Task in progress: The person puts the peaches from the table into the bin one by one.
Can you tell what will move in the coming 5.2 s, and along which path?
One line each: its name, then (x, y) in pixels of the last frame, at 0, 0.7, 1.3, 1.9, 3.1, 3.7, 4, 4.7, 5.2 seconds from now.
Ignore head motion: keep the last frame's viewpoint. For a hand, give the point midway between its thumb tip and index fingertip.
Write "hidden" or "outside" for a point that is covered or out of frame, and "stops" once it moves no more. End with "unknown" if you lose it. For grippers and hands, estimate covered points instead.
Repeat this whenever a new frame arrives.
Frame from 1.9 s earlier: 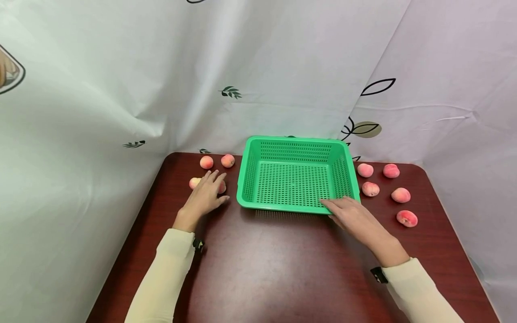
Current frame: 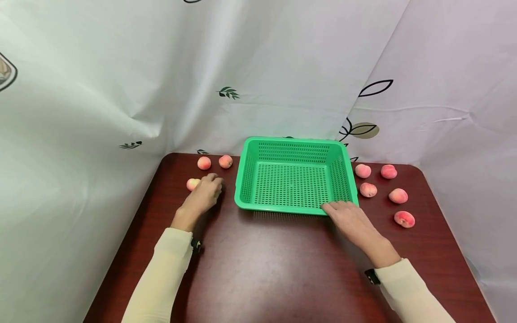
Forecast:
left hand: (215, 186) (212, 172) (215, 164) (229, 152) (266, 149) (264, 162) (265, 161) stops

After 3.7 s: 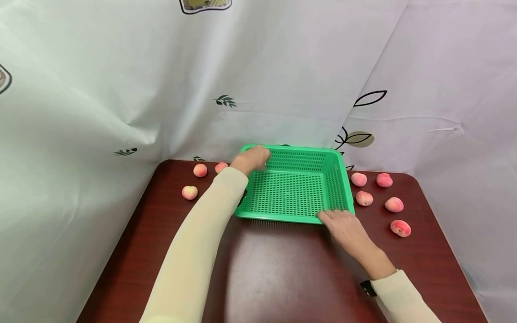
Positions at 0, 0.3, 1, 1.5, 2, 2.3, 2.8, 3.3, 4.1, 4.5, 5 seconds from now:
left hand: (260, 168) (262, 168) (264, 171) (263, 172) (262, 174) (261, 175) (261, 172) (263, 169) (267, 158) (259, 149) (241, 150)

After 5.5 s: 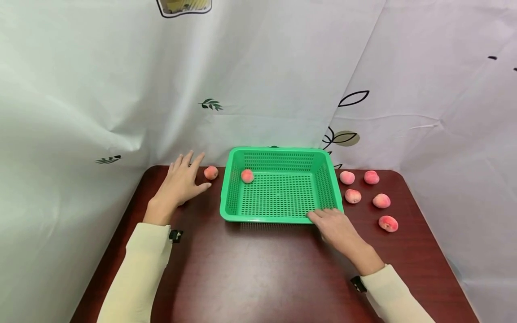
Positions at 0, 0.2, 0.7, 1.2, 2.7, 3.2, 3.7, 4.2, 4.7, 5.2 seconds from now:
left hand: (201, 169) (195, 175) (185, 192) (184, 197) (180, 203) (178, 203) (178, 205) (179, 201) (182, 195) (190, 183)

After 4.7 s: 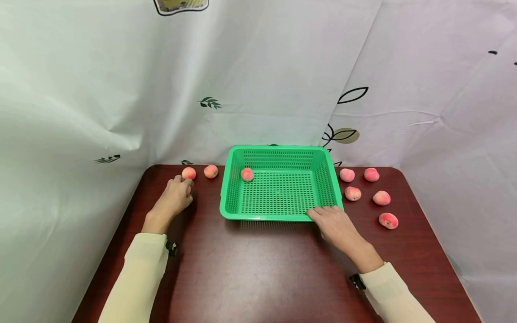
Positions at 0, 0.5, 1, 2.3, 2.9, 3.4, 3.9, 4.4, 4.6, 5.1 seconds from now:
left hand: (182, 194) (190, 182) (197, 175) (231, 160) (250, 156) (258, 160) (264, 167) (264, 173) stops

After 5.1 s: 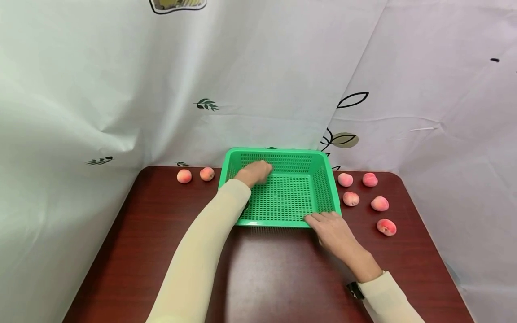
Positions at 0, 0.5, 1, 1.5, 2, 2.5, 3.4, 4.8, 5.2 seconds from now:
left hand: (263, 179) (261, 181) (261, 182) (262, 182) (263, 183) (263, 182) (270, 172) (243, 155) (215, 153)

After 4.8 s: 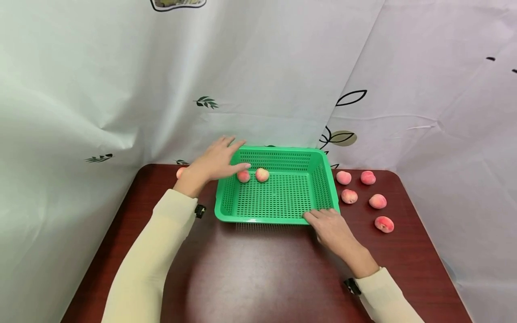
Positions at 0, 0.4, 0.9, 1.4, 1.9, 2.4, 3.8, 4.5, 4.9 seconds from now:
red and yellow peach: (182, 173) (182, 173) (182, 173) (182, 173) (182, 173) hidden (180, 170) (184, 163) (191, 161)
left hand: (242, 153) (215, 151) (195, 163) (187, 169) (187, 171) (188, 175) (180, 170) (184, 162) (192, 159)

